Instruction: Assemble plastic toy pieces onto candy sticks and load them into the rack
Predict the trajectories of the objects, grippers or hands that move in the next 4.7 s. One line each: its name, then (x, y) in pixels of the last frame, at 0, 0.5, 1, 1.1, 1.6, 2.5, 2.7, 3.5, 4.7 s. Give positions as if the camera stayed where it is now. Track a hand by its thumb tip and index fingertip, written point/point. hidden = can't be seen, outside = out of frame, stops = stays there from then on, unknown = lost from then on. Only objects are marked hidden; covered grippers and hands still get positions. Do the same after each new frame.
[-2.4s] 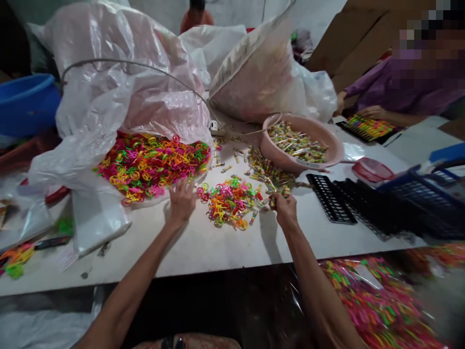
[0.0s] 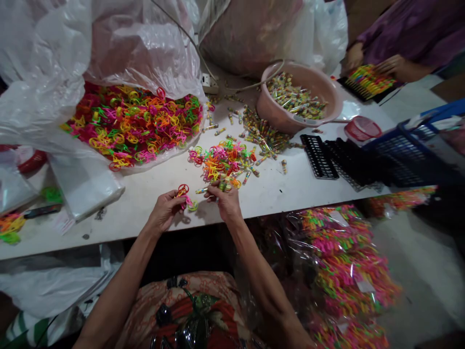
bunch of candy sticks: (221, 186) (215, 193) (223, 189) (236, 182) (214, 189) (205, 194) (209, 194) (213, 182) (207, 191)
red, pink and green toy bicycles: (186, 198) (194, 208) (194, 191) (187, 182) (187, 182) (187, 182) (187, 182) hidden hidden
pink and lime toy bicycles: hidden hidden hidden hidden hidden (179, 201) (182, 201) (187, 182) (187, 182)
left hand: (189, 198)/(185, 196) (196, 208)/(193, 204) (195, 192)/(194, 186) (183, 177)/(183, 167) (157, 160)/(156, 151) (182, 198)/(177, 195) (184, 199)/(179, 196) (145, 159)/(152, 155) (187, 207)/(186, 200)
right hand: (206, 186)/(213, 185) (202, 196)/(206, 198) (212, 184)/(217, 186) (217, 179)/(222, 178) (200, 189)/(204, 189) (190, 199)/(193, 197) (192, 200)/(195, 196) (197, 183)/(206, 185) (193, 188)/(201, 187)

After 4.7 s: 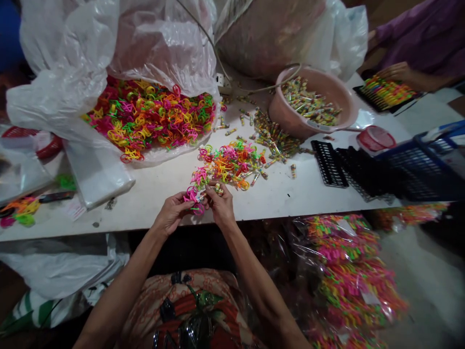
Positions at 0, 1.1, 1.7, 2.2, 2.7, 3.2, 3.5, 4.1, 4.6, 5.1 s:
bunch of candy sticks: (217, 189) (215, 196) (212, 190) (202, 196) (207, 201) (208, 204) (214, 188) (195, 191) (193, 189) (185, 194)
pink toy bicycles: (194, 200) (193, 203) (200, 177) (200, 177) (200, 177) (200, 177) (200, 177) hidden hidden hidden
red and yellow toy bicycles: hidden hidden hidden (180, 195) (185, 200) (186, 201) (193, 188) (199, 176) hidden hidden
green, pink and orange toy bicycles: hidden hidden hidden hidden hidden hidden hidden hidden (169, 185) (169, 198)
left hand: (198, 203)/(196, 196) (197, 206)/(194, 200) (133, 159)/(141, 158) (177, 195)/(175, 188) (186, 202)/(181, 199) (189, 200)/(182, 199) (189, 184)/(185, 181) (170, 158)/(172, 154) (164, 180)/(163, 178) (170, 199)/(167, 187)
right hand: (205, 184)/(211, 185) (199, 195)/(204, 199) (205, 189)/(207, 183) (191, 194)/(193, 195) (192, 200)/(195, 200) (191, 202)/(193, 201) (201, 182)/(201, 181) (194, 201)/(185, 196) (190, 191)/(188, 190) (186, 195)/(184, 194)

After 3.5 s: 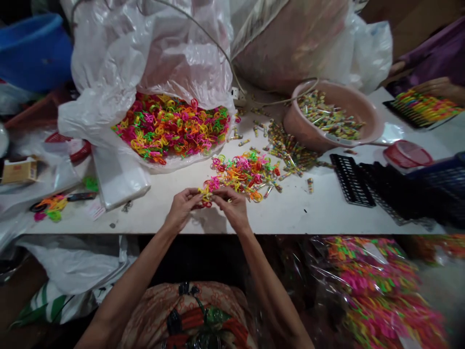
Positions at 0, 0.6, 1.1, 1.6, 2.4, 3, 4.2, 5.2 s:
bunch of candy sticks: (226, 199) (206, 199) (204, 198) (197, 202) (203, 209) (216, 208) (215, 213) (213, 214)
red and yellow toy bicycles: (205, 197) (210, 185) hidden hidden hidden hidden hidden hidden
green, pink and orange toy bicycles: hidden hidden (182, 192) (181, 205) (193, 210) (206, 210) (210, 211) (210, 209)
left hand: (202, 192)/(198, 189) (184, 166)/(186, 163) (177, 187)/(176, 185) (183, 206)/(179, 194) (195, 208)/(191, 199) (205, 206)/(202, 198) (214, 204)/(211, 198) (216, 203)/(214, 202)
right hand: (213, 192)/(213, 191) (204, 210)/(196, 204) (201, 200)/(200, 199) (198, 204)/(195, 202) (204, 205)/(201, 208) (211, 206)/(208, 208) (211, 215)/(209, 214) (211, 218)/(208, 223)

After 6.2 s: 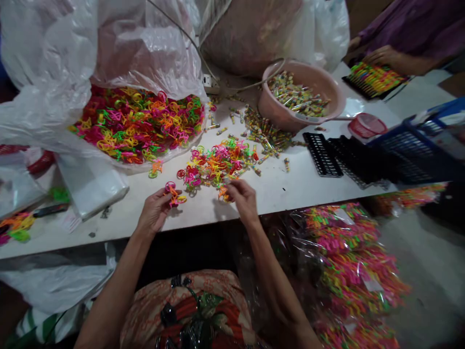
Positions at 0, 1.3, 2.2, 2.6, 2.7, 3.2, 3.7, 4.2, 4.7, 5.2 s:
orange and pink toy bicycles: (174, 194) (186, 205) (203, 205) (203, 205) (203, 205) hidden hidden hidden hidden hidden
orange and lime toy bicycles: (155, 169) (155, 169) (155, 163) (160, 178) (159, 175) (198, 200) (196, 205) (194, 202) (191, 199) (192, 204)
wrapped candy stick: hidden hidden hidden (259, 171) (254, 168) (214, 192) (204, 199) (202, 201) (200, 195) (199, 198)
left hand: (173, 191)/(173, 188) (188, 205)/(184, 199) (160, 168)/(158, 161) (164, 182)/(162, 183) (164, 183)/(162, 187) (199, 199)/(196, 193) (197, 199)/(198, 195) (197, 196)/(194, 198) (193, 191)/(192, 192) (195, 195)/(195, 195)
right hand: (228, 184)/(227, 184) (197, 196)/(197, 203) (223, 184)/(223, 175) (260, 171)/(259, 168) (258, 172)/(254, 171) (209, 194)/(213, 189) (202, 197)/(202, 199) stops

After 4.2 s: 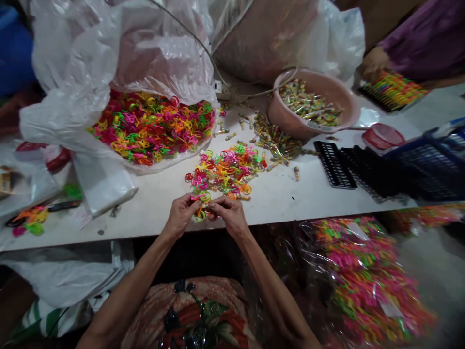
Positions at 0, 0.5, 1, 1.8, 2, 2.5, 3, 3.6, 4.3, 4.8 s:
orange and lime toy bicycles: (201, 207) (198, 203) (199, 208) (210, 199) hidden hidden hidden hidden hidden hidden
green and pink toy bicycles: hidden hidden hidden hidden hidden (172, 175) (193, 198) (199, 203) (206, 196) hidden
left hand: (206, 201)/(202, 202) (201, 195)/(200, 196) (203, 199)/(203, 199) (172, 156)/(177, 156) (173, 159)/(170, 164) (175, 168)/(164, 168) (195, 196)/(190, 190) (200, 206)/(195, 197) (173, 171)/(177, 160) (170, 171)/(169, 170)
right hand: (208, 203)/(210, 205) (206, 198)/(207, 201) (207, 201)/(208, 205) (231, 189)/(228, 181) (251, 183)/(249, 177) (272, 166)/(269, 164) (200, 193)/(198, 195) (207, 196)/(210, 206) (222, 180)/(220, 172) (275, 166)/(273, 161)

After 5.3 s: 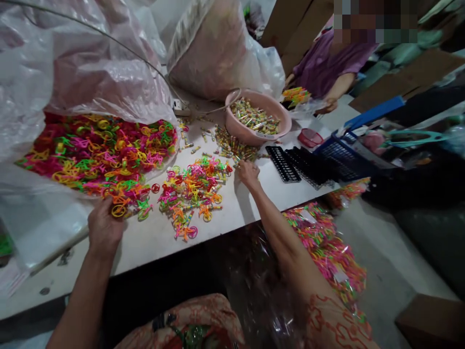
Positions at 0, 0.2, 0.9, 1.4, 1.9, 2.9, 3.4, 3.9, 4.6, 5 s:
orange and red toy bicycles: (119, 202) (123, 208) (150, 217) (171, 212) (172, 223) (175, 225) (176, 225) (175, 229) (177, 220) hidden
wrapped candy stick: (238, 165) (238, 169) (230, 172) (183, 209) (179, 219) (183, 221) (183, 224) (182, 229) hidden hidden
left hand: (116, 194)/(112, 195) (128, 199)/(121, 198) (163, 220)/(151, 215) (177, 215)/(179, 211) (172, 224)/(170, 219) (178, 226)/(174, 221) (176, 228)/(175, 218) (178, 233)/(178, 224) (145, 214)/(145, 204) (152, 218)/(153, 209)
right hand: (240, 168)/(239, 166) (240, 170)/(238, 171) (233, 174)/(232, 174) (185, 211)/(185, 210) (179, 214)/(181, 221) (179, 217)/(187, 226) (181, 216)/(186, 223) (178, 221)/(188, 232) (193, 190)/(193, 183) (215, 200)/(215, 194)

